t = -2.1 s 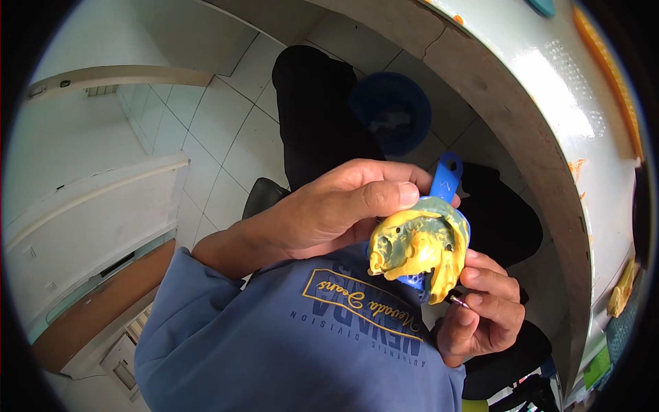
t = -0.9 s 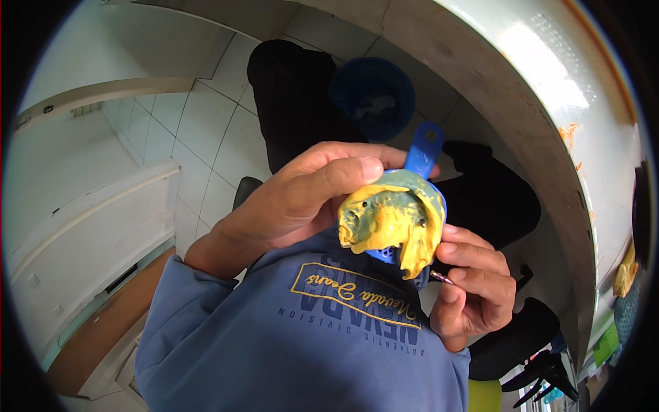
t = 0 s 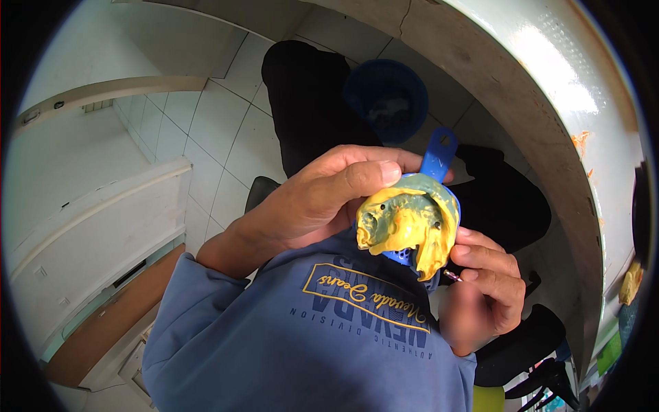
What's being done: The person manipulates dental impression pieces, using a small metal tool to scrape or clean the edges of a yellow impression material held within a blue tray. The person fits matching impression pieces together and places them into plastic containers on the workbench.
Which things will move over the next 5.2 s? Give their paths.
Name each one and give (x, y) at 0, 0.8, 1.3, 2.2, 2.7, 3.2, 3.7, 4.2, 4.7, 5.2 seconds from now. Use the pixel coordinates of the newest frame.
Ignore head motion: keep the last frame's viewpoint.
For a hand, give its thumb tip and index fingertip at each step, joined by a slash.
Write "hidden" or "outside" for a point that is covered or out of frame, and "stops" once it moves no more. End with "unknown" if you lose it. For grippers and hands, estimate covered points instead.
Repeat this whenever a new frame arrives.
small pink metal pin: (452, 276) (448, 275) (447, 274) (451, 282) (450, 288) (454, 275) (453, 276) (454, 257) (451, 254) (458, 253)
left hand: (396, 159)/(436, 175) (390, 155)/(430, 171) (388, 163)/(430, 171) (398, 168)/(438, 182) (392, 172)/(435, 182) (399, 180)/(435, 173) (401, 195)/(432, 171) (389, 216)/(417, 163) unknown
right hand: (445, 281)/(466, 272) (437, 273)/(459, 270) (437, 274)/(458, 268) (441, 287)/(463, 279) (437, 293)/(462, 282) (445, 280)/(466, 272) (444, 282)/(466, 273) (459, 255)/(468, 250) (456, 250)/(465, 250) (463, 249)/(470, 250)

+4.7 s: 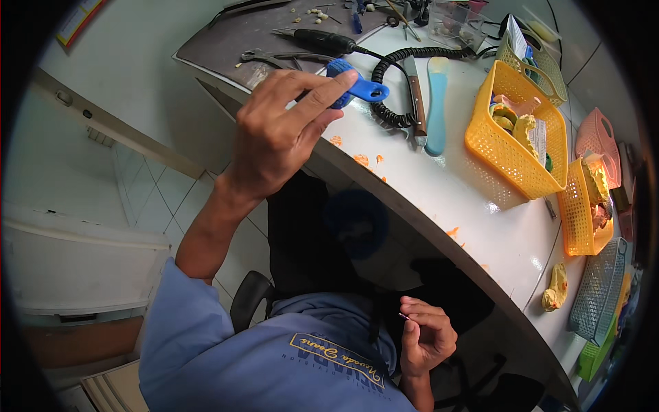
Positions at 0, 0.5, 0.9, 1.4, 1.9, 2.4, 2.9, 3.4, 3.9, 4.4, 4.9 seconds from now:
blue dental tray with yellow-green impression: (347, 84) (329, 73) (421, 248) (420, 275) (422, 283) (415, 287) (405, 289) (405, 289) (402, 291) stops
small pink metal pin: (404, 316) (408, 315) (465, 324) (431, 323) (439, 322) (440, 320) (429, 316) (427, 314) (424, 317) (418, 314) (424, 322)
left hand: (330, 110)/(349, 74) (325, 97)/(313, 61) (397, 243)/(415, 201) (403, 271)/(419, 242) (408, 269)/(420, 251) (407, 273)/(410, 251) (391, 272)/(400, 256) (393, 278)/(397, 254) (390, 281)/(394, 256) (386, 289)/(388, 256) (382, 277)/(395, 260)
right hand: (407, 313)/(413, 313) (411, 312)/(416, 312) (458, 329)/(470, 319) (418, 326)/(441, 317) (426, 330)/(449, 319) (435, 323)/(449, 315) (425, 319)/(437, 310) (426, 314)/(435, 308) (421, 317)/(432, 312) (417, 313)/(428, 307) (421, 321)/(432, 315)

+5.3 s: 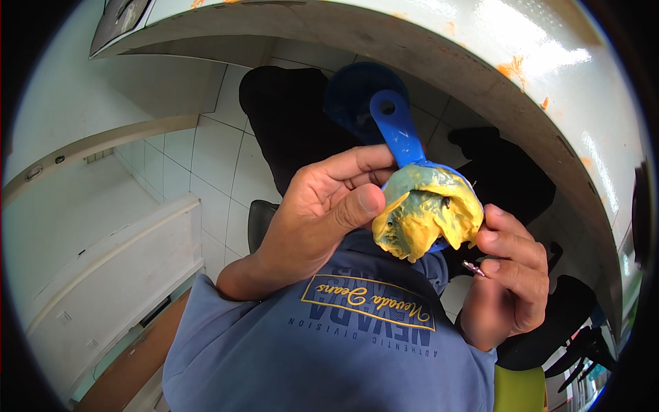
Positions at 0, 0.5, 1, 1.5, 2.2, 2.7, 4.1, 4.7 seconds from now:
blue dental tray with yellow-green impression: (425, 204) (416, 209) (410, 213) (414, 215) (432, 213) (441, 205) (427, 205) (412, 206)
small pink metal pin: (474, 269) (414, 244) hidden hidden hidden hidden hidden hidden
left hand: (379, 192)/(411, 148) (398, 209)/(413, 154) (405, 200)/(412, 155) (411, 180)/(413, 163) (430, 204)/(422, 164) (425, 186)/(428, 151) (414, 204)/(413, 144) (389, 213)/(392, 138)
right hand: (466, 274)/(486, 260) (425, 244)/(435, 233) (427, 236)/(434, 221) (435, 237)/(441, 217) (445, 237)/(454, 224) (438, 253)/(462, 235) (436, 231)/(443, 225) (410, 263)/(469, 163)

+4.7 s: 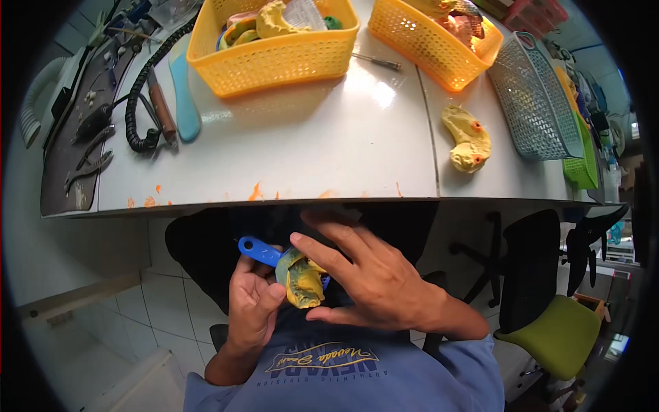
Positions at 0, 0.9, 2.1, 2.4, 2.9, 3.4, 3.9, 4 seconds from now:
blue dental tray with yellow-green impression: (297, 274) (604, 110) (537, 89) stops
yellow dental cast with orange dots: (466, 140) (466, 140) (466, 140) (505, 146) (556, 98) (549, 82) stops
left hand: (281, 284)/(270, 240) (263, 143)/(249, 106) (323, 146)/(325, 111) (330, 145)/(328, 107) (350, 150)/(342, 99) (312, 160)/(298, 125) (73, 161)/(52, 152) (91, 151)/(62, 137)
right hand: (319, 308)/(299, 233) (586, 134)/(601, 83) (435, 181)/(479, 108) (480, 152)/(503, 103) (542, 79)/(542, 74) (402, 73)/(396, 62) unknown

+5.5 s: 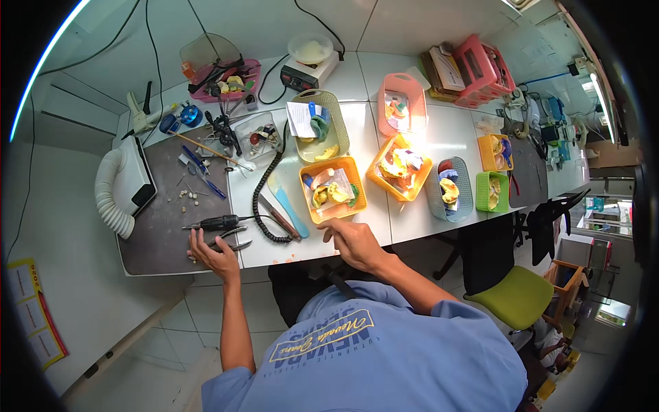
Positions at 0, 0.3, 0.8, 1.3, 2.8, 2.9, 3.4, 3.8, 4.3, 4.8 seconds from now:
white paper slip: (300, 118) (300, 118) (300, 118) (300, 118) hidden hidden (316, 133) (316, 129) (319, 141) (320, 123)
left hand: (214, 236)/(200, 227) (236, 234)/(221, 223) (313, 238)/(297, 226) (311, 235)/(293, 225) (311, 140)/(310, 135) (311, 141)/(310, 143) (333, 145)/(319, 148) (333, 142)/(320, 153) (313, 121)/(306, 120) (323, 155)/(320, 152)
right hand: (332, 233)/(323, 227) (437, 226)/(429, 223) (468, 176)/(466, 175) (455, 176)/(455, 167) (367, 115)/(361, 107) (364, 121)/(359, 116) (399, 149)/(393, 147) (407, 154)/(401, 151) (423, 157)/(418, 155) (422, 160)/(417, 158)

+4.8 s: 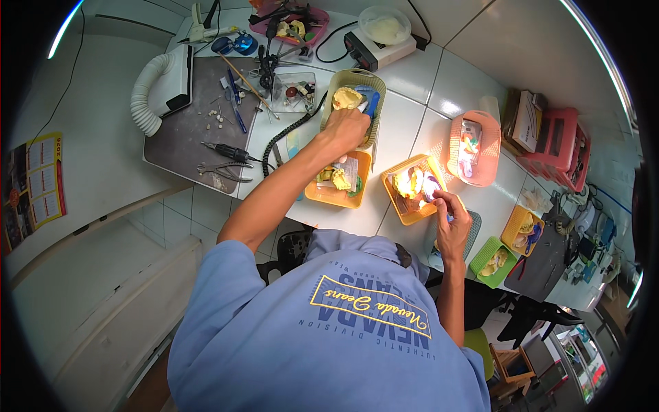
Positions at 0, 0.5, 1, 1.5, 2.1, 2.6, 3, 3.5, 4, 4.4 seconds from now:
white paper slip: (362, 106) (355, 118) (355, 118) (355, 118) (355, 118) (355, 118) (355, 118) (367, 118) (480, 171) (474, 175)
yellow horseshoe-shaped dental cast: (354, 128) (351, 119) (325, 103) (353, 121) (349, 133) (353, 133) (353, 133) (370, 127) (465, 177) (468, 182)
rounded yellow dental cast: (347, 99) (347, 99) (347, 99) (347, 99) (347, 99) (347, 99) (347, 99) (360, 84) (477, 144) (473, 154)
pale green plastic basket: (354, 106) (354, 106) (354, 106) (354, 106) (354, 106) (354, 106) (356, 107) (377, 99) (493, 163) (485, 168)
pink plastic basket: (474, 147) (474, 147) (474, 147) (474, 147) (474, 147) (474, 147) (474, 147) (442, 120) (415, 110) (415, 110)
left hand: (356, 135)/(355, 129) (346, 119)/(342, 116) (334, 103)/(326, 97) (356, 127)/(337, 93) (344, 122)/(347, 112) (332, 114)/(325, 99) (322, 112)/(322, 111) (325, 105)/(324, 102) (458, 146)/(457, 137) (471, 179)/(474, 159)
right hand: (441, 197)/(438, 191) (441, 200)/(438, 194) (424, 178)/(420, 171) (424, 187)/(420, 182) (430, 198)/(427, 192) (434, 203)/(432, 197) (474, 201)/(472, 197) (451, 141)/(463, 130) (492, 187)/(496, 173) (488, 194)/(496, 179)

